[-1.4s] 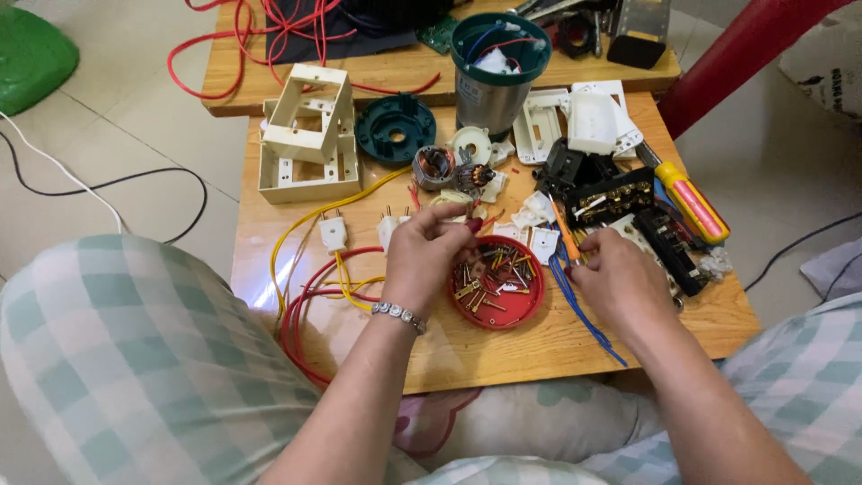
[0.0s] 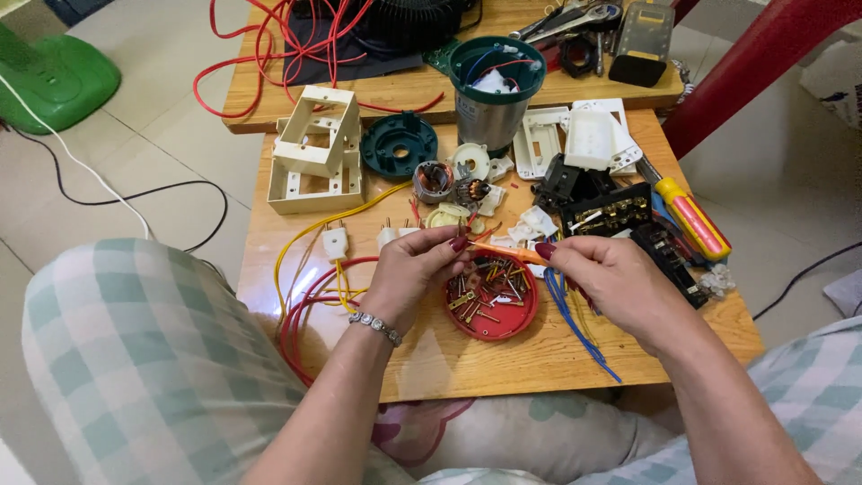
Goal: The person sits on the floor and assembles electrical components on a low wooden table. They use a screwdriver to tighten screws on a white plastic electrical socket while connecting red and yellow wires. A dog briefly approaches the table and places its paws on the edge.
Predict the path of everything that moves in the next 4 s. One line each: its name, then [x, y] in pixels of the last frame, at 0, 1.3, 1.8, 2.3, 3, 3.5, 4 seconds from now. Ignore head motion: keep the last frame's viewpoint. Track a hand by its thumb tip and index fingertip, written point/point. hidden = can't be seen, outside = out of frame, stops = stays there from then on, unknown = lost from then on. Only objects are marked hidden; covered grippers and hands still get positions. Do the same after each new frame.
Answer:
small orange screwdriver: [519, 253] [519, 245] [520, 243] [525, 246] [525, 262] [530, 277] [539, 294]
small metal terminal piece: [461, 233] [456, 220] [456, 218] [460, 221] [478, 241] [477, 251] [474, 264]
left hand: [460, 241]/[457, 228] [446, 227]/[453, 220] [449, 228]/[456, 220] [457, 232]/[458, 222] [471, 252]/[472, 237] [474, 264]/[473, 247] [469, 277]/[470, 261]
right hand: [556, 257]/[542, 264] [556, 249]/[543, 261] [555, 248]/[543, 259] [560, 250]/[545, 259] [565, 272]/[551, 286] [568, 286]/[557, 286] [559, 311]/[549, 290]

